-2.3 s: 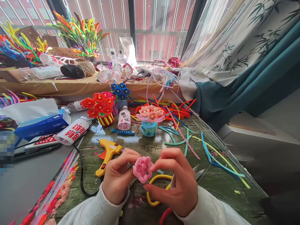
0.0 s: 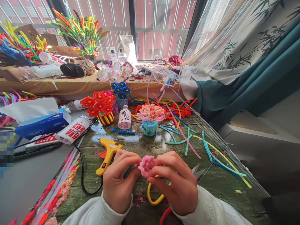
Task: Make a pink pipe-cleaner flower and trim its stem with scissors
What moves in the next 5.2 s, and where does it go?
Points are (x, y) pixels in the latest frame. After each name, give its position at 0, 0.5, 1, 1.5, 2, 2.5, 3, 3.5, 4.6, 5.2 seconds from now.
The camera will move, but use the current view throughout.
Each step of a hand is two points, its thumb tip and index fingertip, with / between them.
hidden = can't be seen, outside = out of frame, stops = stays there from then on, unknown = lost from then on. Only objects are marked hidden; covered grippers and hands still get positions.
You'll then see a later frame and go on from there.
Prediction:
pink pipe-cleaner flower: (147, 166) (144, 164) (147, 165) (147, 163) (153, 160) (149, 168) (152, 172) (151, 169) (149, 169) (150, 172)
left hand: (144, 168)/(145, 166) (144, 166)/(143, 162) (148, 169)/(147, 163) (147, 167)/(145, 161) (146, 166)/(149, 162) (143, 162)/(141, 168) (147, 165)/(144, 172) (146, 165)/(143, 170) (144, 165)/(142, 172) (146, 168)/(142, 177)
right hand: (152, 177)/(149, 174) (150, 174)/(153, 163) (150, 176)/(151, 156) (153, 166)/(146, 153) (150, 163)/(146, 160) (152, 165)/(143, 169) (149, 167)/(143, 172) (152, 162)/(143, 167) (152, 162)/(144, 168) (149, 166)/(144, 173)

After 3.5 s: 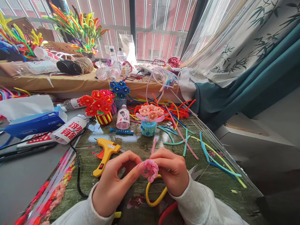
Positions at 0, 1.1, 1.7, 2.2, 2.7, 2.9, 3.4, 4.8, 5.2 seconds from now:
pink pipe-cleaner flower: (150, 170) (148, 170) (149, 173) (149, 175) (152, 169) (152, 166) (151, 164) (146, 157) (144, 156)
left hand: (145, 166)/(142, 171) (144, 166)/(141, 173) (145, 169)/(141, 177) (146, 172)/(142, 180) (144, 168)/(142, 177) (149, 170)/(146, 176) (146, 170)/(145, 174) (139, 164)/(140, 167) (138, 164)/(139, 168)
right hand: (152, 163)/(143, 168) (151, 163)/(143, 168) (148, 166)/(143, 174) (145, 176)/(142, 182) (148, 173)/(146, 178) (148, 170)/(145, 174) (153, 165)/(144, 166) (147, 162)/(145, 171) (153, 162)/(153, 149)

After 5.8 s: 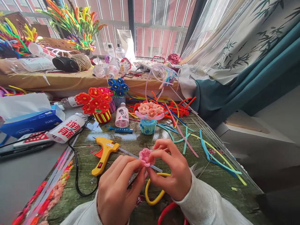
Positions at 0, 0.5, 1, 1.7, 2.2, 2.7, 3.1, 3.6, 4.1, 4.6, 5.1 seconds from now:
pink pipe-cleaner flower: (146, 157) (147, 160) (149, 160) (149, 159) (148, 158) (154, 169) (150, 167) (144, 171) (150, 171) (150, 176) (151, 166)
left hand: (142, 168)/(145, 169) (143, 169)/(148, 172) (143, 169)/(148, 172) (142, 167)/(148, 170) (142, 174)/(147, 174) (139, 176)/(150, 176) (140, 175)/(147, 173) (140, 166)/(139, 168) (141, 164)/(143, 165) (146, 170)/(142, 177) (145, 171)/(146, 159)
right hand: (151, 164)/(149, 163) (155, 166)/(152, 166) (157, 166)/(153, 168) (156, 165)/(153, 162) (149, 162)/(146, 159) (149, 170)/(148, 170) (148, 169)/(145, 168) (147, 170)/(145, 165) (149, 168)/(147, 171) (142, 177)/(146, 176) (150, 172)/(148, 166)

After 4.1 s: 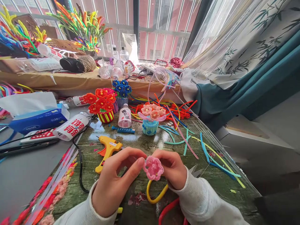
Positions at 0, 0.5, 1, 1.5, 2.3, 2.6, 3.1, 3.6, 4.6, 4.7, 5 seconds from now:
left hand: (145, 161)/(147, 162) (150, 167)/(146, 174) (149, 168)/(150, 157) (146, 168)/(152, 161) (146, 167)/(149, 170) (139, 166)/(145, 171) (143, 166)/(146, 163) (151, 172)/(148, 171) (150, 172)/(147, 167) (149, 175)/(145, 168) (148, 178)/(149, 174)
right hand: (153, 166)/(150, 169) (146, 174)/(149, 173) (154, 168)/(151, 164) (159, 170)/(151, 166) (152, 174)/(150, 177) (154, 174)/(146, 165) (154, 168)/(149, 164) (152, 169)/(148, 167) (153, 169)/(150, 165) (155, 169)/(152, 166) (156, 169)/(153, 166)

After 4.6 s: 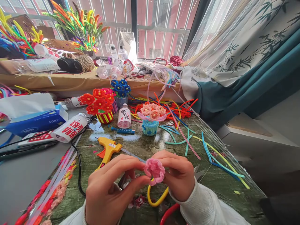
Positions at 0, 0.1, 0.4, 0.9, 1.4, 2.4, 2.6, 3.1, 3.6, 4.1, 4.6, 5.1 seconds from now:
pink pipe-cleaner flower: (154, 171) (157, 170) (157, 169) (156, 172) (156, 173) (158, 169) (157, 169) (157, 166) (156, 168) (155, 169) (154, 165) (155, 172)
left hand: (149, 176)/(146, 172) (149, 180)/(144, 173) (148, 183)/(148, 179) (139, 182)/(151, 179) (142, 177)/(148, 177) (146, 180)/(149, 180) (143, 180)/(148, 179) (150, 180)/(152, 179) (151, 176)/(154, 179) (146, 176)/(148, 182) (140, 172)/(144, 172) (140, 177)/(144, 176)
right hand: (153, 173)/(149, 169) (155, 173)/(152, 170) (156, 173)/(153, 171) (155, 171)/(149, 171) (155, 170)/(149, 172) (155, 172)/(153, 169) (156, 172)/(152, 171) (155, 175)/(151, 170) (153, 180)/(149, 174) (151, 178)/(150, 173) (150, 173)/(150, 173) (154, 177)/(152, 180)

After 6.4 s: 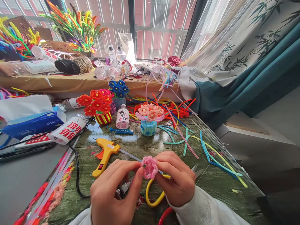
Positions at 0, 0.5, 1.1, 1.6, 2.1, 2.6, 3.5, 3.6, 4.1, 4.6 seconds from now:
pink pipe-cleaner flower: (149, 167) (147, 165) (146, 166) (149, 160) (148, 163) (148, 166) (148, 166) (148, 166) (152, 166) (151, 170)
left hand: (142, 173)/(144, 171) (140, 168)/(143, 166) (142, 170)/(143, 170) (139, 169)/(143, 170) (141, 170)/(142, 166) (142, 171)/(144, 172) (141, 172)/(142, 174) (140, 173)/(142, 174) (141, 176)/(144, 171) (142, 183)/(148, 176)
right hand: (153, 168)/(149, 170) (152, 167)/(147, 169) (151, 167)/(147, 171) (151, 166)/(146, 167) (150, 170)/(142, 171) (149, 175)/(144, 174) (150, 175)/(145, 175) (149, 175)/(144, 174) (153, 171)/(149, 167) (148, 173)/(146, 170)

